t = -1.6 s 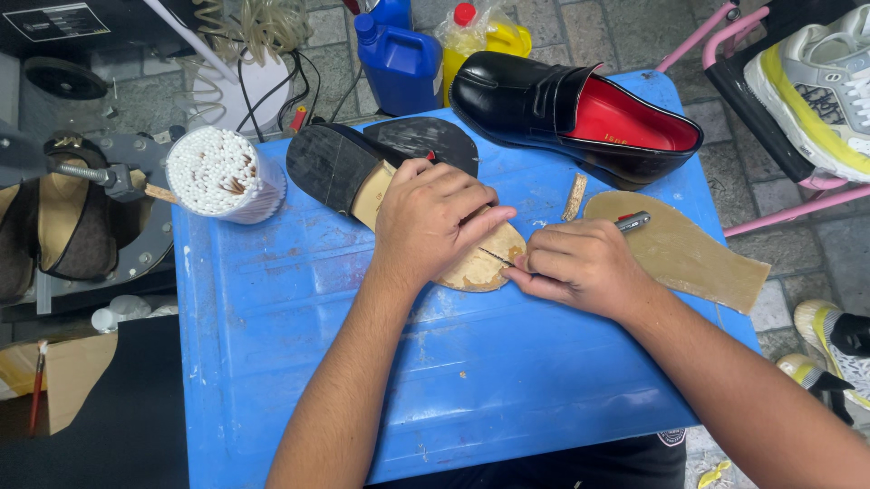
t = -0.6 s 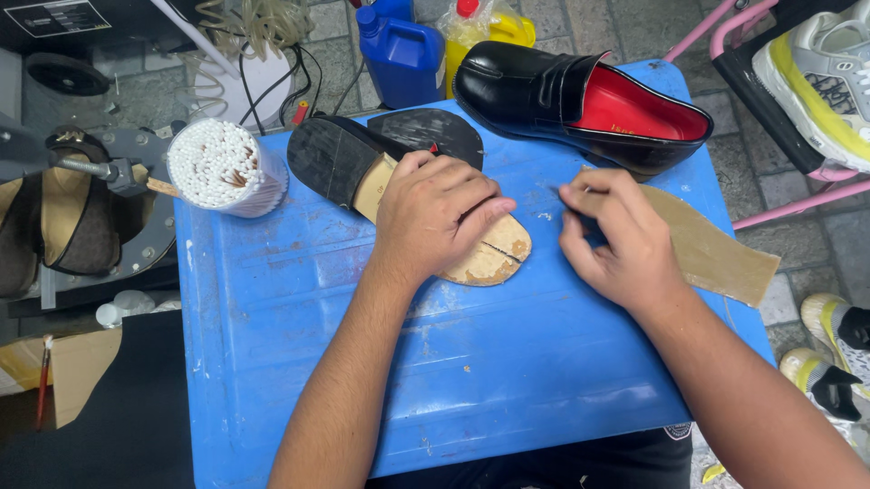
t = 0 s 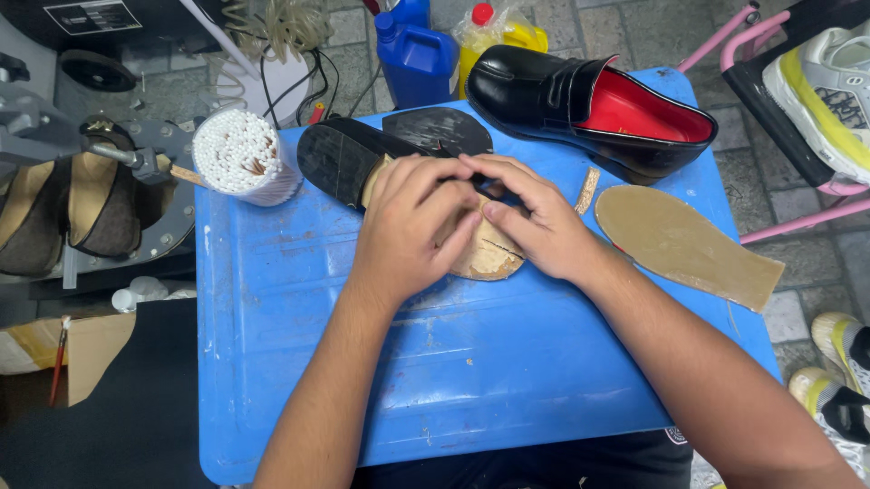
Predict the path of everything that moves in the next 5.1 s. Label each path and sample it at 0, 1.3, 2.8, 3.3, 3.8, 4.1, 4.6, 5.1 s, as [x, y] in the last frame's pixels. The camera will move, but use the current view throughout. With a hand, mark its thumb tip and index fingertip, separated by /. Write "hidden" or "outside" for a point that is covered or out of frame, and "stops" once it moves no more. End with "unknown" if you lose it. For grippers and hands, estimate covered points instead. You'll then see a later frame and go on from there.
left hand: [474, 218]/[466, 203] [501, 269]/[498, 265] [505, 269]/[496, 258] [497, 279]/[493, 273] [505, 270]/[491, 269] [502, 276]/[489, 273] [501, 273]/[490, 265] [502, 287]/[498, 277]
right hand: [486, 204]/[463, 164] [486, 203]/[470, 177] [481, 207]/[469, 180] [477, 215]/[467, 188] [483, 205]/[473, 189] [485, 201]/[474, 187] [478, 205]/[469, 195] [477, 208]/[468, 196]

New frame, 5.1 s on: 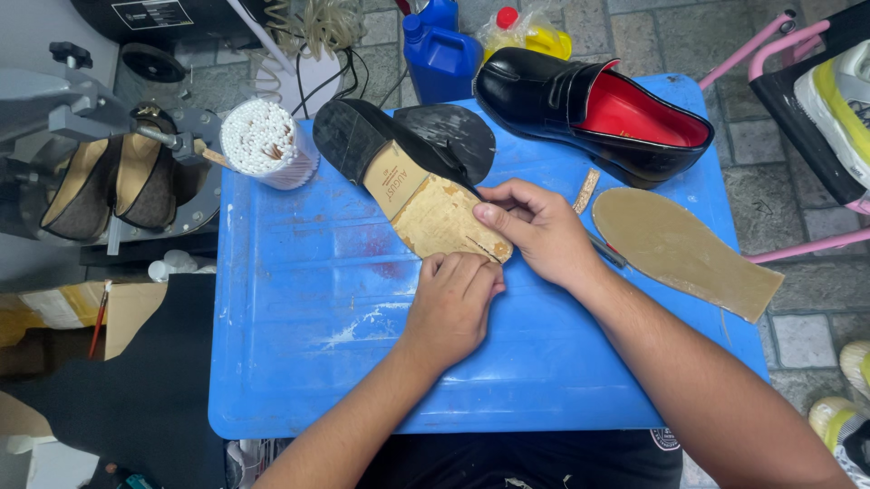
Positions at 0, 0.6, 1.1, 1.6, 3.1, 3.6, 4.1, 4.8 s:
left hand: [501, 287]/[498, 277] [479, 286]/[486, 271] [488, 271]/[488, 261] [485, 275]/[484, 259] [482, 280]/[479, 263] [496, 280]/[485, 272] [485, 272]/[480, 261] [495, 280]/[483, 273]

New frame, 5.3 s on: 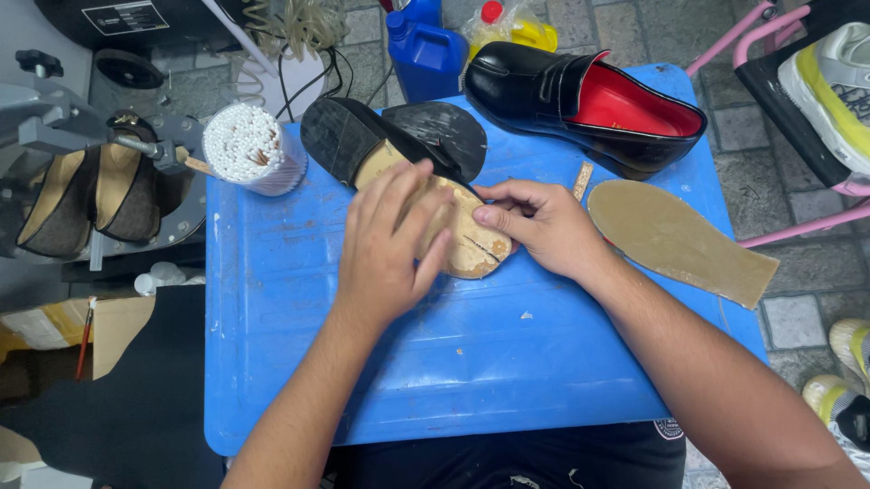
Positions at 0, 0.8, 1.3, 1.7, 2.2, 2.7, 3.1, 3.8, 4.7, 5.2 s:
black loafer with exposed tan sole: [404, 189] [412, 191] [383, 265] [346, 290] [337, 285] [336, 285] [336, 285] [338, 286] stops
red and silver utility knife: hidden [565, 193] [561, 196] [553, 254] [517, 257] [507, 248] [508, 245] [505, 243] [520, 238] [515, 240]
left hand: [447, 237]/[443, 193] [503, 194]/[467, 171] [481, 224]/[436, 226] [433, 256]/[407, 233] [427, 264]/[395, 244] [428, 267]/[394, 247] [428, 266]/[396, 247] [428, 269]/[398, 250] [431, 269]/[404, 242] [431, 266]/[406, 241]
right hand: [481, 216]/[475, 199] [542, 196]/[546, 171] [535, 194]/[536, 169] [513, 268]/[502, 256] [479, 292]/[477, 275] [472, 282]/[463, 276] [474, 288]/[466, 282] [454, 288]/[471, 288] [473, 295]/[489, 285] [474, 289]/[473, 282]

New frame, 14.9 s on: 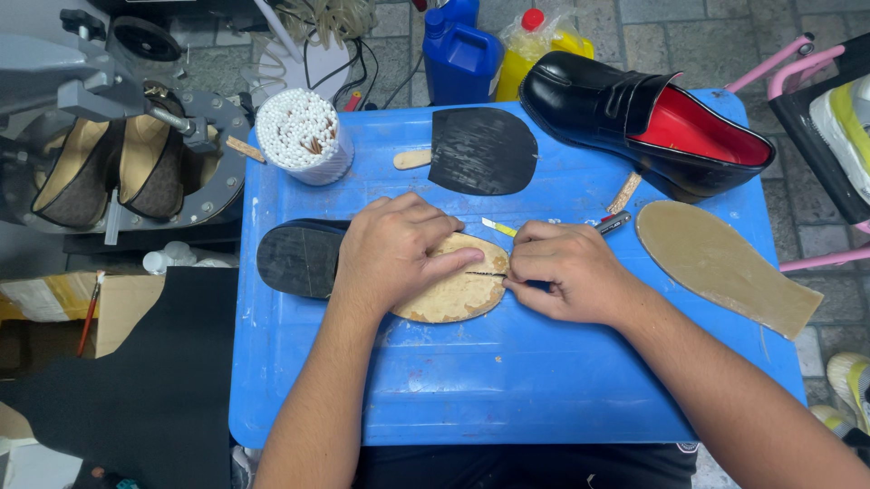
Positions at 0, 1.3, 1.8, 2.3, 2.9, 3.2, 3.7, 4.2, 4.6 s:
left hand: [479, 259]/[454, 231] [476, 242]/[457, 222] [484, 242]/[462, 221] [484, 243]/[462, 223] [484, 243]/[462, 221] [483, 242]/[462, 222] [475, 246]/[473, 218] [511, 289]/[497, 279] [512, 303]/[503, 293]
right hand: [510, 287]/[530, 282] [507, 278]/[503, 264] [504, 278]/[511, 265] [520, 280]/[524, 272] [503, 283]/[512, 272] [504, 276]/[514, 260] [523, 258]/[522, 238] [504, 252]/[488, 230] [506, 253]/[490, 236]

